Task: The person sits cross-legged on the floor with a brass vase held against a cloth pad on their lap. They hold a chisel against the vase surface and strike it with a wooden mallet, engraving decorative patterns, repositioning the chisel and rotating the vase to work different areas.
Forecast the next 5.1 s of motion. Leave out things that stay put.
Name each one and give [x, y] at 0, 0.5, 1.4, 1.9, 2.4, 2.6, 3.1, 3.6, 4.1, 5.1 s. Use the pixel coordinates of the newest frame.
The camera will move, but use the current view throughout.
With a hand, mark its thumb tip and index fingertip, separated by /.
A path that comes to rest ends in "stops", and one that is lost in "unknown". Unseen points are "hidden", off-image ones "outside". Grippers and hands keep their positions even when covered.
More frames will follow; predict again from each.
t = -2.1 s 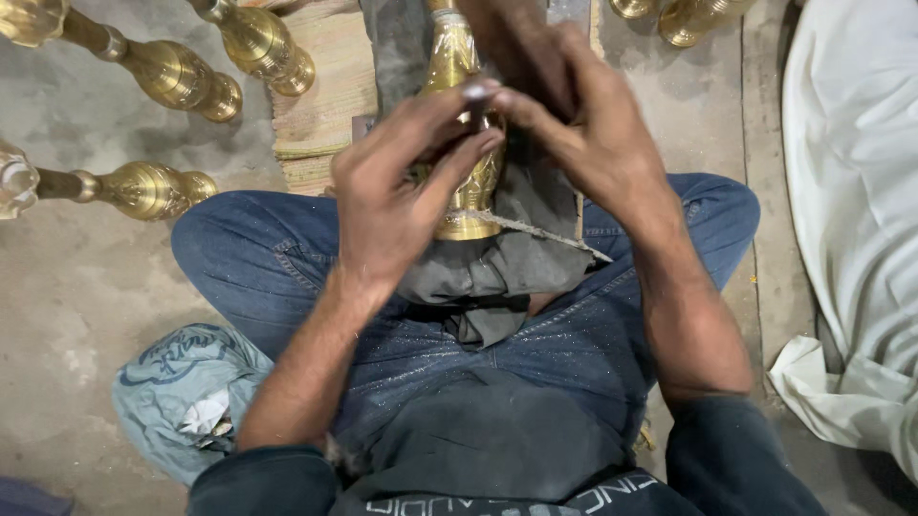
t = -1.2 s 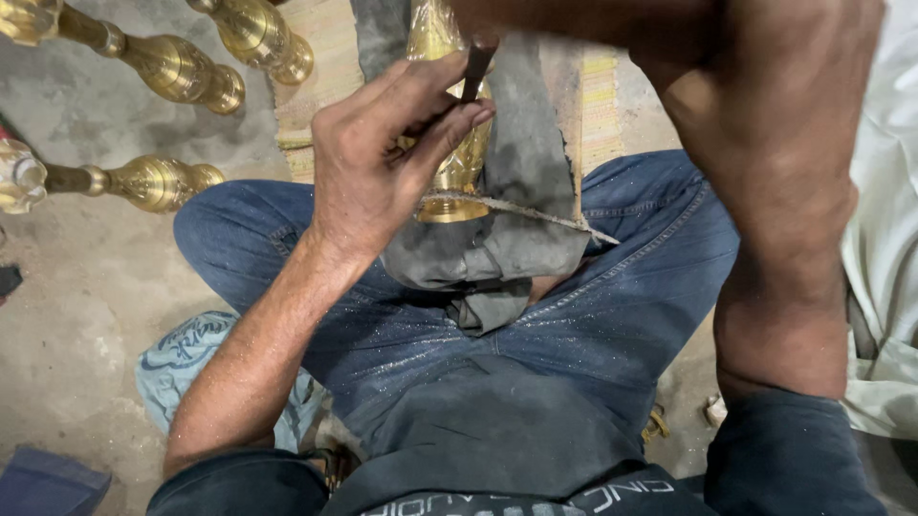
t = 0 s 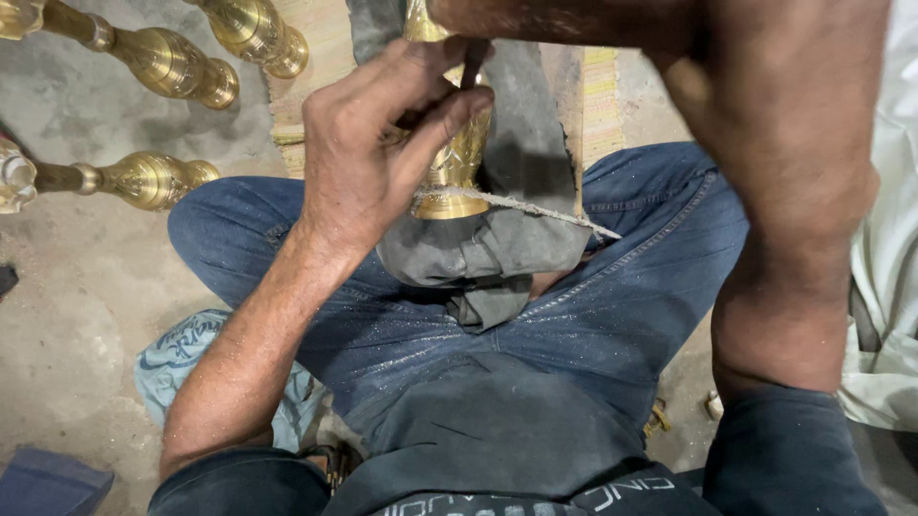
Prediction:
metal chisel: [470, 67] [475, 51] [480, 51] [483, 63] [484, 56] [485, 63] [477, 58] [474, 72] [480, 59] [493, 55]
wooden mallet: [581, 19] [686, 19] [658, 17] [698, 24] [694, 26] [693, 30] [681, 26] [580, 27] [598, 25] [695, 34]
left hand: [481, 105]/[464, 55] [483, 102]/[462, 52] [485, 102]/[465, 53] [483, 113]/[472, 58] [478, 112]/[471, 53] [481, 113]/[470, 59] [473, 107]/[465, 49] [477, 115]/[462, 65] [484, 108]/[473, 52] [482, 104]/[483, 42]
right hand: [670, 42]/[701, 22] [670, 47]/[701, 37] [676, 44]/[709, 47] [691, 39]/[704, 49] [659, 47]/[677, 55] [680, 48]/[690, 45] [672, 53]/[685, 37] [670, 42]/[696, 37] [640, 50]/[676, 57] [674, 40]/[706, 43]

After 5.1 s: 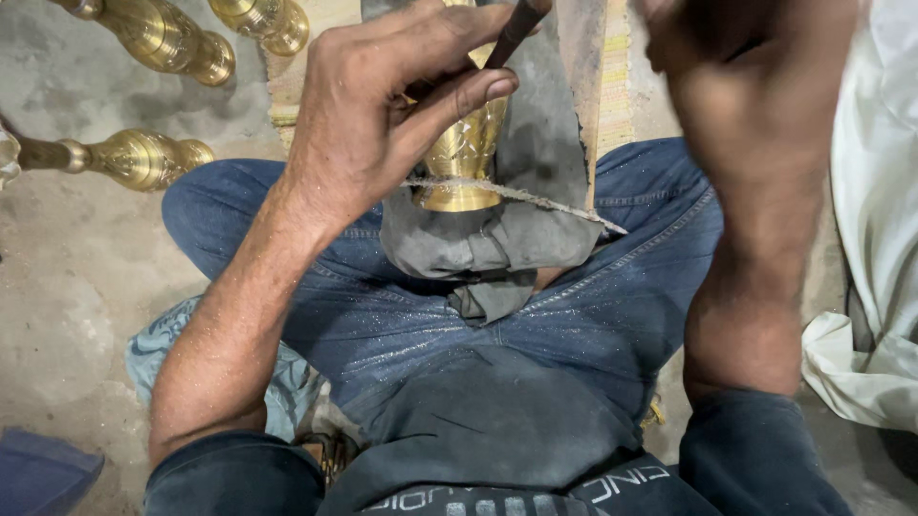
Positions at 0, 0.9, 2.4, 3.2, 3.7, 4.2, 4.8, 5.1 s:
metal chisel: [509, 40] [514, 41] [512, 60] outside outside [425, 117] hidden hidden
wooden mallet: [717, 26] [693, 23] [731, 47] [590, 23] [463, 18] [517, 7] [470, 47] [484, 62]
left hand: [494, 93]/[500, 27] [496, 94]/[501, 30] [486, 109]/[499, 43] [409, 8]/outside outside [457, 128]/[412, 91] [447, 122]/[412, 106] [434, 133]/[405, 129]
right hand: [695, 32]/[728, 36] [699, 49]/[737, 37] [705, 92]/[738, 23] [582, 59]/outside [481, 124]/[499, 4] [618, 53]/outside [672, 28]/[662, 1] [648, 39]/[652, 15]

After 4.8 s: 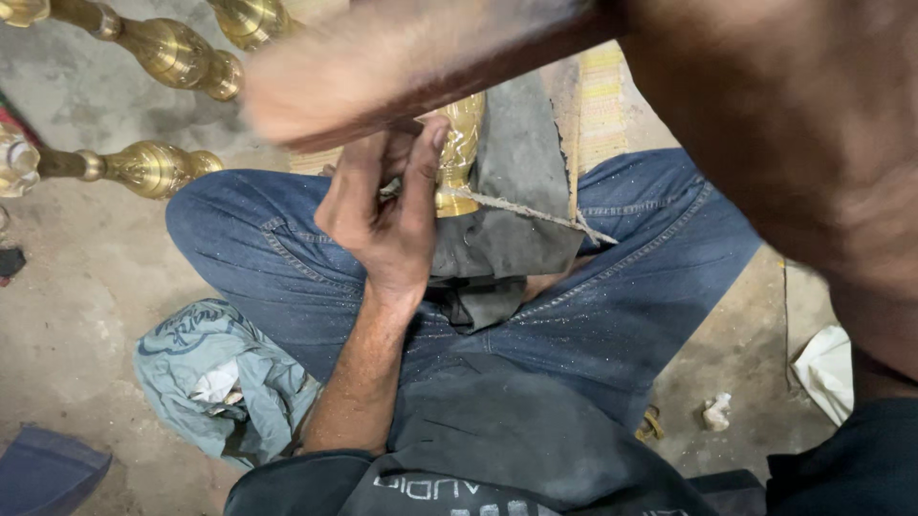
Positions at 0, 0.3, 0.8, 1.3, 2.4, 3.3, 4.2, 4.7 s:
wooden mallet: [452, 60] [464, 74] [426, 109] [413, 122] [413, 112] [409, 87] [421, 75] [674, 47]
left hand: [436, 132]/[402, 117] [425, 143]/[396, 139] [422, 153]/[392, 148] [418, 154]/[392, 151] [429, 149]/[404, 147] [427, 150]/[408, 136] [432, 145]/[406, 123] [443, 141]/[415, 115]
right hand: [643, 40]/[632, 15] [619, 51]/[621, 29] [599, 81]/[601, 20] [603, 97]/[592, 13] [608, 83]/[599, 22] [622, 69]/[594, 22] [622, 62]/[604, 17] [612, 58]/[614, 27]

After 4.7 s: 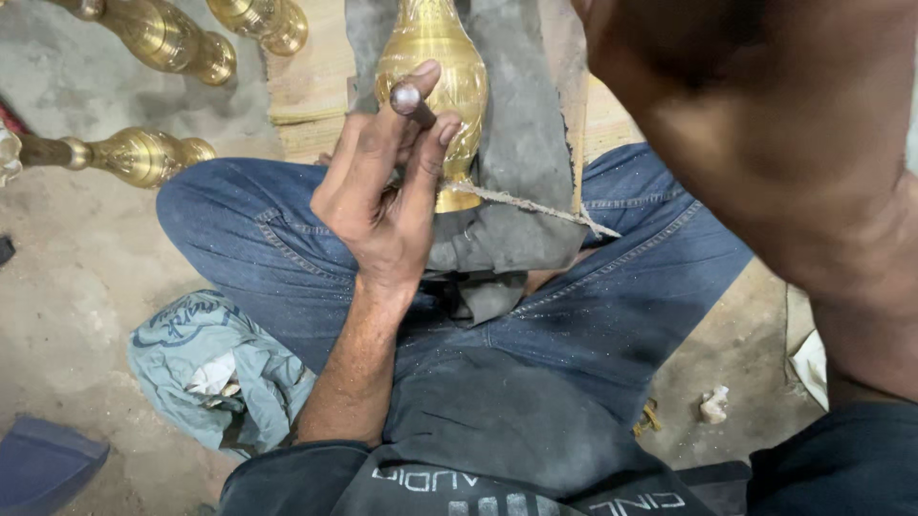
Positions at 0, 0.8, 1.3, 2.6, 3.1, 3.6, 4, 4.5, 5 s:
metal chisel: [417, 110] hidden hidden hidden [390, 46] [483, 108] [480, 108] [487, 90] [490, 91]
wooden mallet: [688, 36] [500, 51] [504, 58] [537, 49] [637, 17] [568, 38] [582, 58] [647, 19] [657, 19]
left hand: [443, 131]/[414, 104] [451, 119]/[418, 81] [443, 123]/[426, 94] [461, 139]/[444, 93] [412, 84]/[399, 36] [481, 143]/[477, 94] [485, 142]/[486, 81] [484, 142]/[482, 86] [484, 140]/[478, 87]
right hand: [622, 47]/[626, 14] [656, 80]/[675, 45] [667, 79]/[682, 54] [659, 58]/outside [661, 50]/outside [638, 72]/[645, 24] [664, 61]/[684, 14] [641, 51]/[672, 7] [635, 60]/[665, 35]

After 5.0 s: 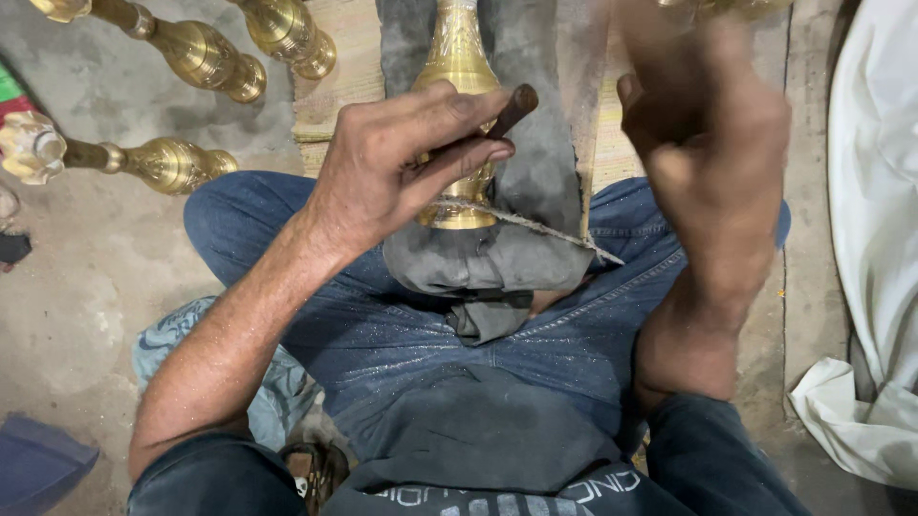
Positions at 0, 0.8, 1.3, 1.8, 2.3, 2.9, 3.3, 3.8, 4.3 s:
wooden mallet: [663, 64] [654, 66] [710, 63] [597, 76] [627, 75] [594, 73] [651, 66] [605, 73] [689, 62]
left hand: [498, 165]/[495, 117] [496, 160]/[497, 113] [498, 161]/[504, 100] [503, 152]/[499, 106] [499, 154]/[501, 104] [499, 156]/[495, 104] [499, 152]/[496, 106] [500, 153]/[506, 95] [503, 152]/[500, 107]
right hand: [641, 100]/[670, 79] [652, 109]/[684, 59] [653, 102]/[671, 77] [646, 87]/[683, 62] [632, 92]/[667, 66] [648, 90]/[680, 76] [651, 102]/[676, 72] [662, 122]/[666, 91] [639, 88]/[668, 78]

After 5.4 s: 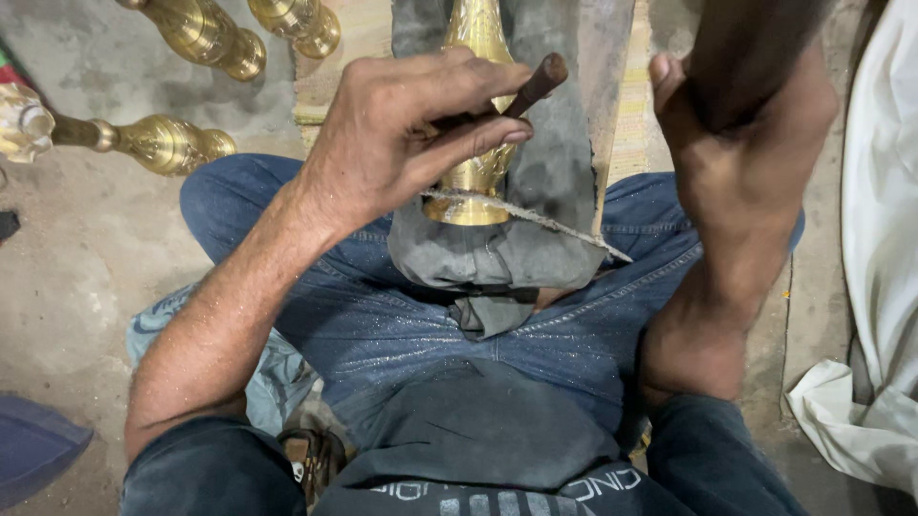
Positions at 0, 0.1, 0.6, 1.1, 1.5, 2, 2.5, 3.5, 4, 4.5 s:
metal chisel: [529, 93] [524, 101] [525, 91] [525, 83] [526, 88] [517, 91] [518, 91] [528, 103] outside [498, 48]
wooden mallet: [749, 52] [627, 63] [656, 62] [752, 59] [682, 59] [621, 59] [636, 57] [724, 66] [637, 65] [625, 24]
left hand: [514, 143]/[524, 83] [516, 142]/[519, 90] [511, 136]/[516, 81] [508, 132]/[512, 74] [507, 134]/[508, 84] [502, 132]/[508, 77] [507, 132]/[511, 78] [502, 141]/[521, 90] [437, 49]/[432, 9] [509, 95]/[497, 31]
right hand: [671, 91]/[703, 67] [674, 93]/[709, 62] [687, 99]/[717, 45] [694, 83]/[736, 62] [684, 101]/[712, 83] [675, 72]/[715, 60] [670, 94]/[706, 74] [657, 89]/[708, 44] [648, 133]/[681, 112] [666, 79]/[689, 33]

